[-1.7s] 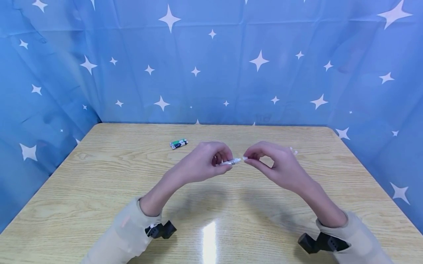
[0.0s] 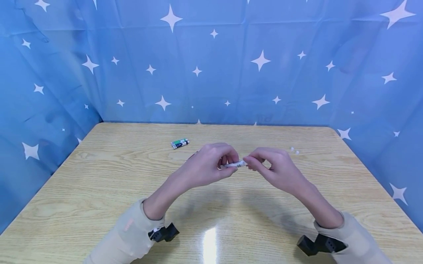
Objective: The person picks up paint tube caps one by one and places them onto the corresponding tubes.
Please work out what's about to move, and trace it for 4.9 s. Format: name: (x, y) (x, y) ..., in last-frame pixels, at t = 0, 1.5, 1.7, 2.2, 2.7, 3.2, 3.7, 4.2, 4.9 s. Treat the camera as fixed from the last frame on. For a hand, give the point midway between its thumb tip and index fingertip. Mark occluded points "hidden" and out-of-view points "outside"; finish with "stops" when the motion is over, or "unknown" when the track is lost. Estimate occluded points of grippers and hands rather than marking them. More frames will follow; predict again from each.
white paint tube: (235, 164) (234, 163) (234, 162) (233, 162) (235, 163) (236, 163) (235, 158) (229, 153) (216, 145)
small white cap: (245, 163) (243, 162) (244, 160) (245, 161) (247, 160) (248, 160) (247, 156) (241, 151) (226, 141)
left hand: (241, 167) (241, 165) (241, 165) (240, 165) (243, 167) (245, 165) (242, 160) (237, 155) (224, 148)
right hand: (252, 163) (251, 163) (250, 162) (250, 162) (253, 161) (254, 159) (254, 157) (255, 154) (262, 150)

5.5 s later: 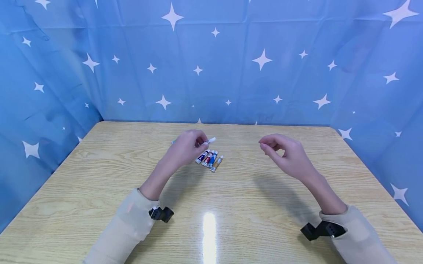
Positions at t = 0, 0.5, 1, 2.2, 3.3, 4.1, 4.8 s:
white paint tube: (206, 143) (196, 145) (190, 150) (188, 156) stops
small white cap: (213, 139) (202, 142) (196, 147) stops
left hand: (213, 145) (202, 147) (195, 153) (189, 142) (187, 144) (186, 147) (185, 153)
right hand: (267, 145) (270, 145) (272, 143) (279, 139) (299, 138) (301, 149) (302, 155)

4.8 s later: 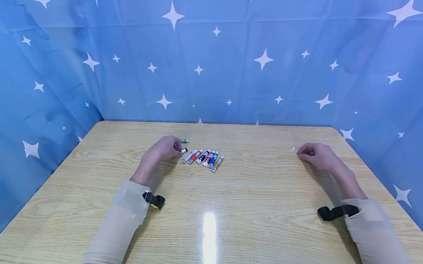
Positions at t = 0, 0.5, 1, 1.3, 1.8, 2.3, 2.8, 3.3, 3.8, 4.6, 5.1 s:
dark blue paint tube: (182, 151) (182, 150) (185, 147) (189, 147) (193, 147) (197, 148) (203, 149) (210, 152) (216, 155) (226, 160) (229, 163)
small white cap: (298, 154) (297, 151) (295, 148) (293, 146) (285, 146) (277, 146) (267, 146) (259, 151) (252, 155) (243, 160) (241, 163)
left hand: (186, 153) (186, 153) (189, 149) (192, 149) (197, 150) (201, 151) (207, 152) (213, 155) (219, 158) (228, 164) (232, 166)
right hand: (304, 156) (304, 154) (301, 150) (298, 146) (290, 144) (281, 146) (273, 148) (266, 152) (259, 157) (250, 163) (248, 165)

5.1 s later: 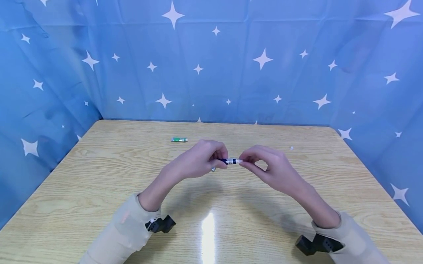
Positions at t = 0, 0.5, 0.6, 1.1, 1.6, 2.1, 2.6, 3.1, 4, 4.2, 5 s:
right hand: (247, 163) (247, 163) (247, 162) (250, 162) (251, 162) (255, 156) (253, 160) stops

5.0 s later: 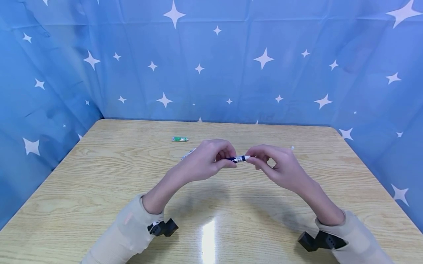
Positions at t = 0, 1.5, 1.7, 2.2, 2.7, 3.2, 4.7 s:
dark blue paint tube: (237, 159) (237, 155) (236, 153) (226, 146) (214, 139) (204, 139) (186, 151)
small white cap: (248, 157) (249, 153) (248, 152) (238, 143) (225, 136) (214, 135) (192, 148)
left hand: (240, 164) (243, 158) (242, 156) (233, 148) (221, 142) (211, 143) (189, 153)
right hand: (253, 160) (257, 156) (257, 155) (258, 151) (262, 148) (267, 145) (273, 141)

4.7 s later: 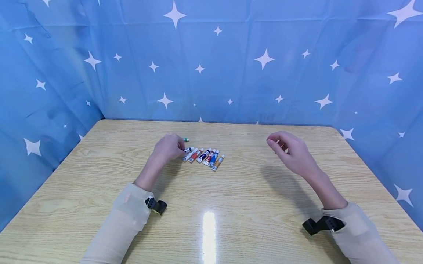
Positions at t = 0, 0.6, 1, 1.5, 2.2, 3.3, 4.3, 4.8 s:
green paint tube: (185, 139) (185, 139) (185, 139) (185, 139) (181, 140) (178, 149) (181, 146) (190, 145)
left hand: (189, 153) (190, 153) (185, 142) (185, 139) (186, 143) (183, 150) (185, 149) (194, 148)
right hand: (274, 141) (276, 141) (280, 139) (285, 138) (297, 141) (300, 154) (298, 149) (290, 145)

